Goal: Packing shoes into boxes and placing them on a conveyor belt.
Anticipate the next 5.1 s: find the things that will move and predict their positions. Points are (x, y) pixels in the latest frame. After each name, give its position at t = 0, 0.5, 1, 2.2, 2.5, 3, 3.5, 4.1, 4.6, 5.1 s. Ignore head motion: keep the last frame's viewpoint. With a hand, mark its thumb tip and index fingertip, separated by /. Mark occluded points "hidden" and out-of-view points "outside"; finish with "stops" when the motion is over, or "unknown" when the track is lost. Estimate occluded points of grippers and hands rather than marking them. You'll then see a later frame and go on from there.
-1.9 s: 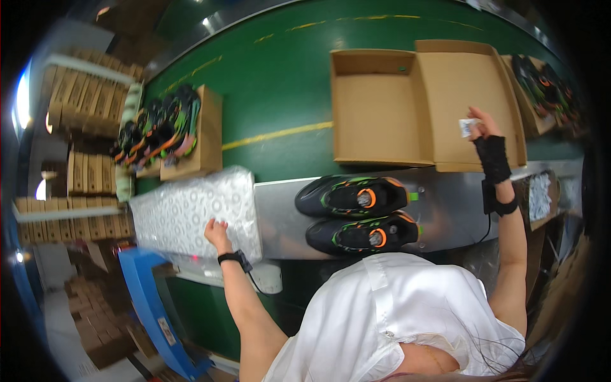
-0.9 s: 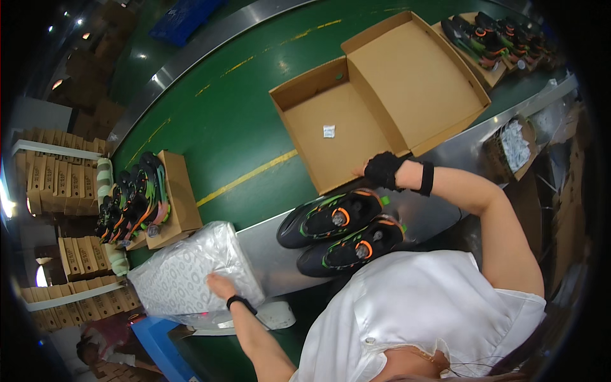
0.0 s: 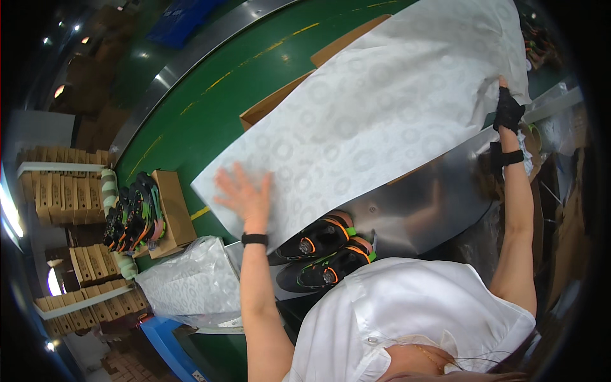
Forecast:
brown cardboard shoe box: (286, 100) (286, 100) (286, 100) (286, 100) (286, 100) (286, 100) (286, 100) (287, 152) (252, 185) hidden
brown cardboard shoe box: (439, 70) (439, 70) (439, 70) (439, 70) (439, 70) (439, 70) (439, 70) (439, 70) (439, 70) (424, 83)
black, green and orange sneaker: (325, 268) (320, 272) (267, 170) hidden hidden hidden hidden hidden hidden hidden
black, green and orange sneaker: (313, 240) (313, 240) (313, 240) (313, 240) (296, 238) (256, 222) hidden hidden hidden hidden
black, green and orange sneaker: (443, 46) (443, 46) (443, 46) (443, 46) (443, 46) (443, 46) (443, 46) (443, 46) (443, 46) (420, 55)
black, green and orange sneaker: hidden hidden hidden (459, 34) (459, 34) (459, 34) (459, 34) (459, 34) (459, 34) (446, 52)
white patterned tissue sheet: (368, 119) (345, 106) (344, 102) (288, 159) (285, 157) (306, 114) (277, 146) hidden hidden hidden
left hand: (269, 176)/(236, 166) (244, 189)/(245, 187) (224, 192)/(222, 188) (247, 226)/(245, 219) (308, 258)/(282, 229) (251, 239)/(253, 224) (297, 153)/(307, 151) (264, 190)/(265, 186) (231, 232)/(245, 217) (231, 309)/(237, 295)
right hand: (498, 78)/(509, 87) (357, 269)/(360, 266) (312, 203)/(323, 201) unknown

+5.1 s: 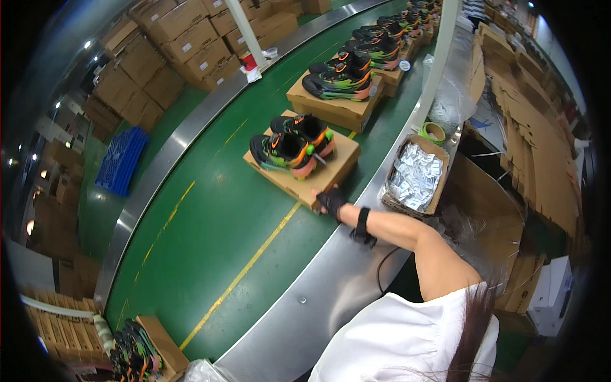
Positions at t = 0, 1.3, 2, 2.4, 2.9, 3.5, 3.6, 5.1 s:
brown cardboard shoe box: (305, 170) (281, 217) (271, 229) (264, 232) (264, 232) (264, 240) (262, 243) (229, 266)
black, green and orange sneaker: (282, 156) (291, 350) (296, 347) stops
black, green and orange sneaker: (305, 134) (281, 323) (287, 319) stops
white patterned tissue sheet: hidden hidden hidden hidden outside outside outside (277, 224)
left hand: outside (261, 257)/(260, 257) (226, 298)/(210, 288) (206, 347)/(201, 343) outside outside outside (212, 326)/(218, 324)
right hand: (313, 191)/(326, 190) (306, 335)/(304, 327) (372, 165)/(380, 158) (385, 163)/(389, 161) (338, 181)/(332, 170) (280, 301)/(269, 298) (277, 306)/(265, 302) (382, 134)/(378, 144)

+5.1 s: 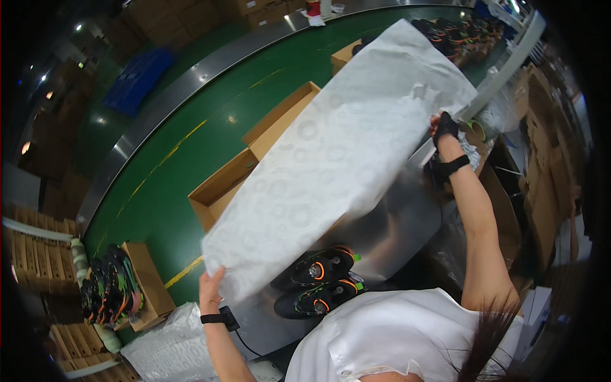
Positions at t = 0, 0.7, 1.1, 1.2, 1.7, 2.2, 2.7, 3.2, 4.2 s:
brown cardboard shoe box: (250, 162) (250, 162) (250, 162) (250, 162) (250, 162) (250, 162) (250, 162) (276, 181) (241, 218)
black, green and orange sneaker: (318, 300) (311, 301) (263, 204) (273, 189) hidden hidden hidden hidden hidden
black, green and orange sneaker: (315, 268) (315, 268) (315, 268) (315, 268) (315, 268) (315, 268) (260, 258) (253, 200) hidden
white patterned tissue sheet: (334, 158) (306, 163) (301, 164) (299, 172) (287, 169) (280, 177) (268, 179) (268, 179) hidden
left hand: (216, 266)/(220, 265) (236, 232)/(236, 226) (204, 245)/(203, 241) (193, 247)/(194, 245) (238, 211)/(236, 201) (276, 246)/(259, 227) (273, 280)/(258, 258) (259, 208)/(265, 216) (211, 259)/(223, 246)
right hand: (439, 111)/(435, 117) (343, 299)/(349, 295) (306, 233)/(308, 232) (281, 208)/(291, 203) (267, 222)/(264, 216) (358, 225)/(364, 223) (304, 253)/(301, 258) (308, 224)/(311, 220) (289, 233)/(269, 219)

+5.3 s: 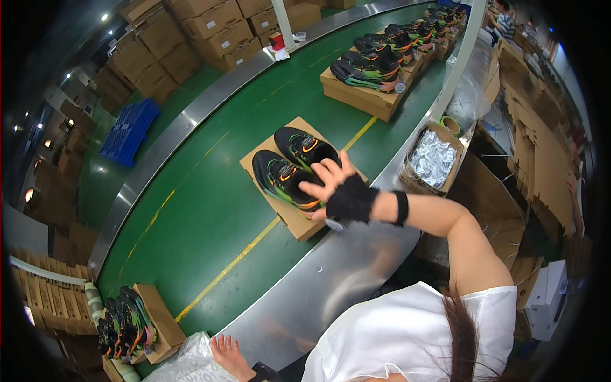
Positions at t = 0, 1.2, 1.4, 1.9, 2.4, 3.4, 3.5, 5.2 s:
brown cardboard shoe box: (304, 181) (305, 174) (301, 162) (294, 183) (281, 185) (278, 202) (277, 201) (282, 216)
white patterned tissue sheet: hidden hidden hidden hidden (186, 376) outside outside (294, 164)
small white desiccant packet: hidden hidden hidden hidden (275, 218) (254, 248) (254, 248) hidden
left hand: (211, 347)/(213, 337) (294, 203)/(275, 197) (270, 216)/(246, 202) (278, 291)/(267, 277) (267, 297)/(252, 288) (212, 373)/(214, 374) (208, 377)/(210, 378) (222, 274)/(232, 273)
right hand: (318, 216)/(317, 192) (330, 228)/(318, 195) (341, 178)/(347, 147) (426, 153)/(424, 152) (302, 235)/(286, 212) (294, 267)/(285, 267) (293, 268)/(284, 267) (394, 136)/(404, 123)

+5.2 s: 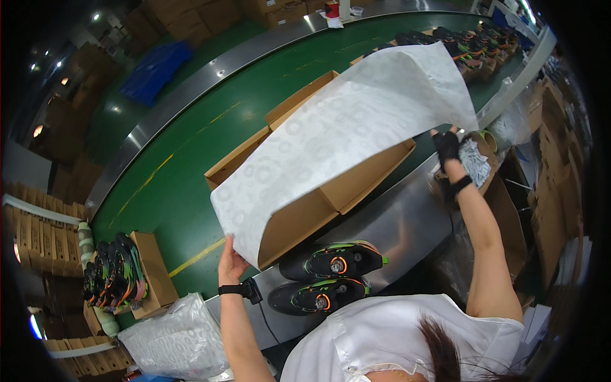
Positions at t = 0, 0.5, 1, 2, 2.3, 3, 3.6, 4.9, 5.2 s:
brown cardboard shoe box: (315, 186) (315, 186) (315, 186) (315, 186) (315, 186) (269, 173) (269, 200) hidden hidden
brown cardboard shoe box: (407, 86) (407, 86) (407, 86) (407, 86) (407, 86) (407, 86) (407, 86) (371, 113) (344, 152)
black, green and orange sneaker: (318, 297) (310, 295) (256, 198) hidden hidden hidden hidden hidden hidden
black, green and orange sneaker: (332, 262) (332, 262) (332, 262) (338, 260) (324, 273) (266, 186) hidden hidden hidden
black, green and orange sneaker: (406, 71) (406, 71) (406, 71) (406, 71) (406, 71) (406, 71) (406, 71) (367, 91) (324, 143)
black, green and orange sneaker: (417, 60) (417, 60) (417, 60) (417, 60) (417, 60) (417, 60) (417, 60) (387, 75) (354, 123)
white patterned tissue sheet: (339, 134) (310, 159) (296, 163) (274, 183) (274, 183) (274, 183) hidden hidden hidden
left hand: (232, 237)/(241, 237) (219, 236)/(216, 237) (176, 247)/(174, 252) (317, 279)/(308, 253) (313, 293)/(301, 262) (266, 206)/(276, 209) (246, 239)/(251, 241) outside (209, 337)/(210, 326)
right hand: (436, 132)/(447, 123) (347, 302)/(352, 298) (268, 219)/(279, 211) (378, 218)/(379, 220) (348, 244)/(347, 251) (324, 214)/(325, 184) (308, 236)/(290, 228) (386, 124)/(387, 127) (345, 189)/(349, 189)

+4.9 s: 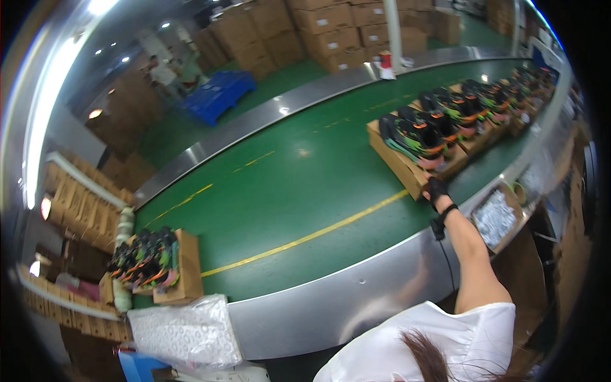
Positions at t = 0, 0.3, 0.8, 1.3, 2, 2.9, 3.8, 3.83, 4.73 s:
brown cardboard shoe box: (412, 162) (382, 196) (333, 222) (333, 222) (330, 222) (340, 178) (352, 200) (352, 200) (344, 202)
black, green and orange sneaker: (411, 141) (365, 185) (310, 216) (307, 212) (307, 220) (368, 314) stops
black, green and orange sneaker: (430, 127) (394, 170) (339, 200) (336, 201) (335, 192) (365, 278) stops
left hand: outside (219, 331)/(223, 324) (303, 233)/(292, 218) (292, 198)/(289, 194) (318, 254)/(313, 253) (360, 231)/(360, 213) (250, 280)/(250, 276) (240, 288)/(240, 284) (205, 327)/(201, 325)
right hand: (424, 173)/(425, 177) (378, 229)/(382, 231) (346, 201)/(347, 192) (331, 173)/(333, 171) (325, 220)/(320, 199) (363, 204)/(357, 187) (492, 226)/(492, 219) (491, 220)/(491, 212) (334, 272)/(325, 259)

